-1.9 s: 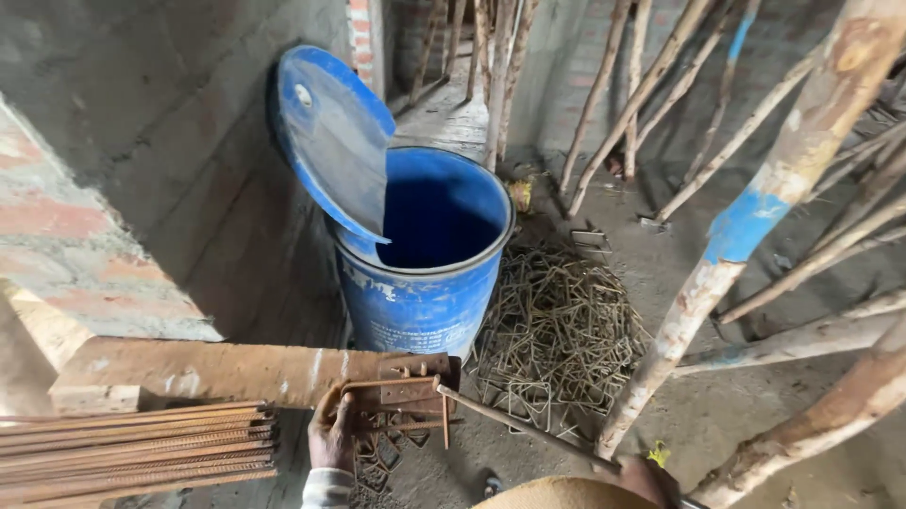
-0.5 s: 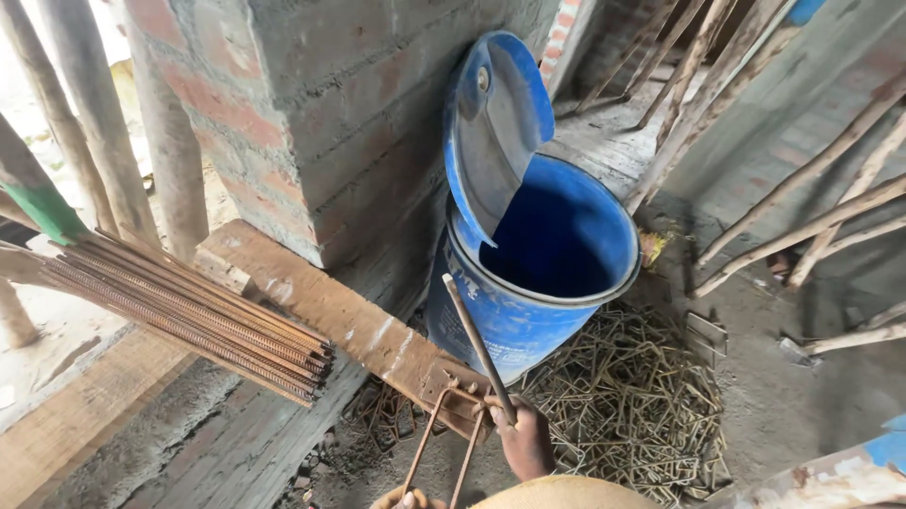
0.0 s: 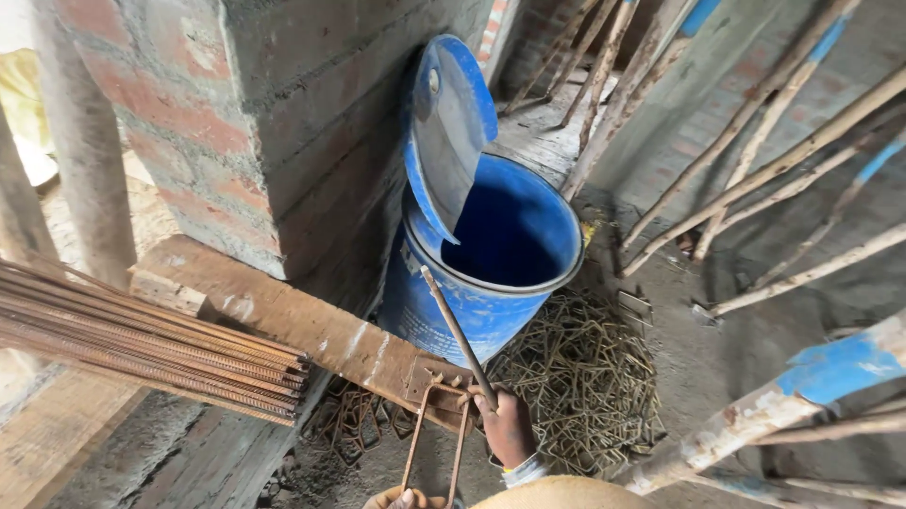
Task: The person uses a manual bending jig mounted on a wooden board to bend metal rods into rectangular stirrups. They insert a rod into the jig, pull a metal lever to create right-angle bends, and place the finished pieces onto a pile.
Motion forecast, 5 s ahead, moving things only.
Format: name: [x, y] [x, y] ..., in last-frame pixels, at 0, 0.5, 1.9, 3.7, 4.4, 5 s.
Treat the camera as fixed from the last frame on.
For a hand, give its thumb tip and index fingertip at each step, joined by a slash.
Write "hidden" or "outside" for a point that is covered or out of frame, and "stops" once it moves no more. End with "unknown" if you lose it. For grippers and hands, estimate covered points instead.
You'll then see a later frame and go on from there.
long metal bending lever: [464, 346] [600, 373] [565, 379] [484, 368] [466, 357] [482, 366]
rusty rebar rod: [436, 445] [430, 469] [423, 456] [432, 431] [427, 408] [421, 417]
right hand: [476, 398]/[474, 391] [593, 380]/[610, 381] [638, 376]/[639, 361] [493, 399]/[483, 388] [483, 402]/[477, 390] [500, 409]/[495, 402]

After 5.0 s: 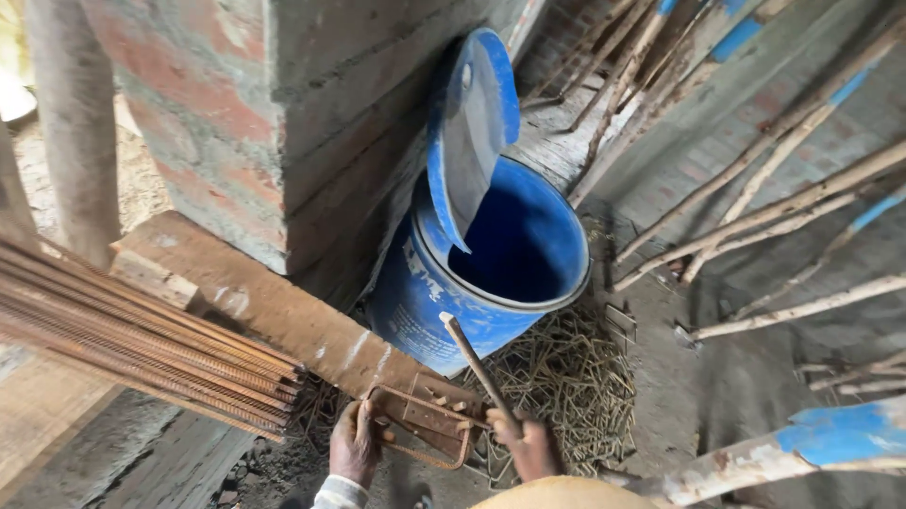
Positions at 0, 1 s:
long metal bending lever: [484, 379] [565, 329]
right hand: [500, 425]/[495, 417] [562, 353]/[570, 325]

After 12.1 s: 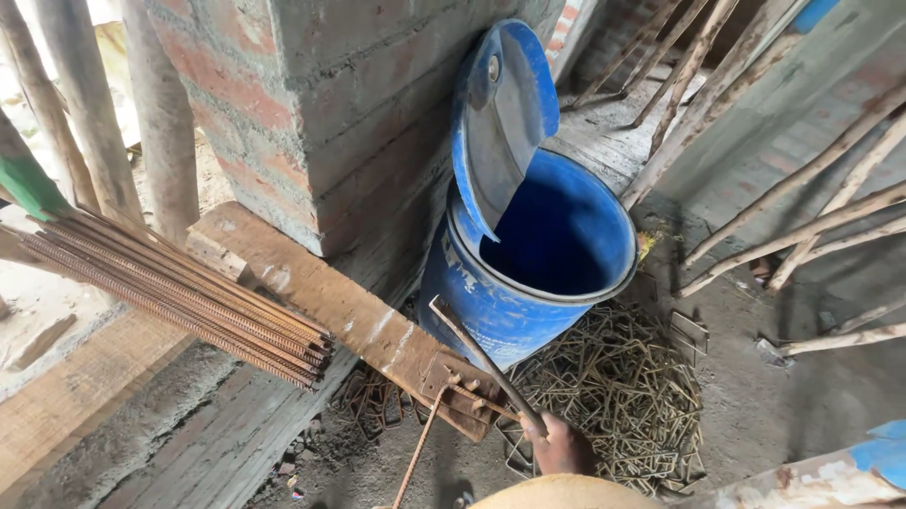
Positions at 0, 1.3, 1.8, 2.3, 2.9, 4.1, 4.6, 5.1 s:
long metal bending lever: [495, 375] [515, 371] [618, 399] [586, 336] [582, 352] outside [550, 507] [543, 478]
rusty rebar rod: [436, 410] [446, 404] [434, 415] [422, 425] [418, 426] [426, 437] [434, 436] [474, 347]
right hand: [525, 421]/[529, 424] [534, 429]/[535, 426] [618, 410]/[628, 407] [588, 342]/[605, 320] [628, 324]/[636, 311] outside outside unknown

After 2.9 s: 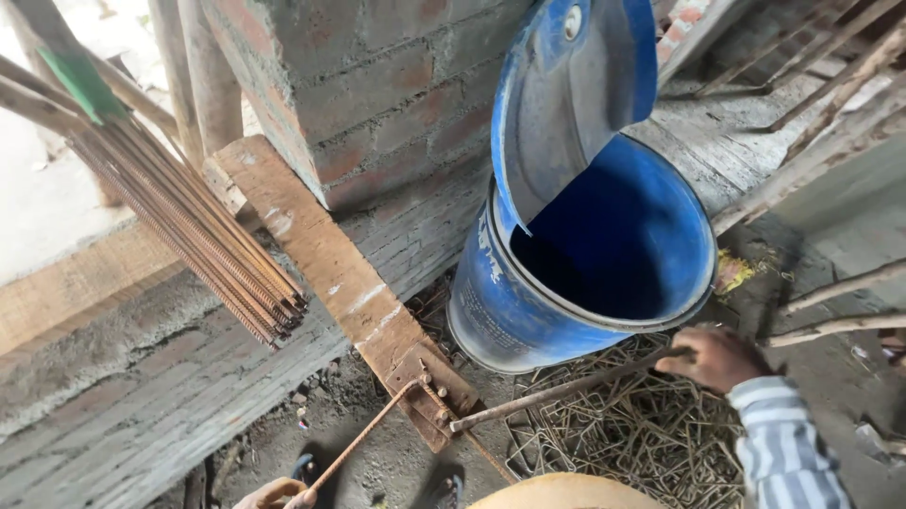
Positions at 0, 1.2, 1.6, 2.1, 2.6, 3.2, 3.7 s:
long metal bending lever: [592, 382] outside outside [507, 498] [506, 465] [505, 428] [511, 431]
rusty rebar rod: [399, 400] [387, 418] [392, 421] [457, 343] [461, 366] [422, 405] [434, 412]
left hand: [314, 488]/[304, 489] [325, 462]/[343, 470] [319, 478]/[352, 427] [421, 367]/[420, 349] [401, 393]/[411, 368] [380, 416]/[395, 407] [402, 417]/[410, 393]
right hand: [657, 368]/[673, 355] outside outside unknown

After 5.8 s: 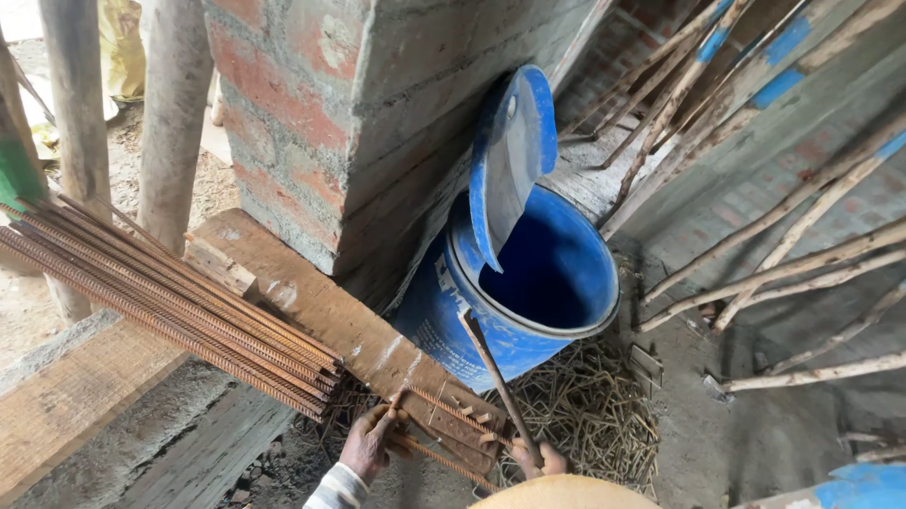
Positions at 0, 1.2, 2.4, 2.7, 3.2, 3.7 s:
long metal bending lever: [503, 389] [619, 442] [550, 400] [564, 496] outside outside
rusty rebar rod: [442, 436] [441, 446] [439, 442] [435, 422] [429, 420] [423, 437]
left hand: [393, 409]/[406, 416] [381, 406]/[391, 407] [386, 395]/[394, 411] [390, 381]/[396, 396] [393, 385]/[401, 397] [383, 403]/[391, 415]
right hand: [519, 491]/[521, 482] [612, 446]/[627, 449] [621, 377]/[614, 366] outside outside outside

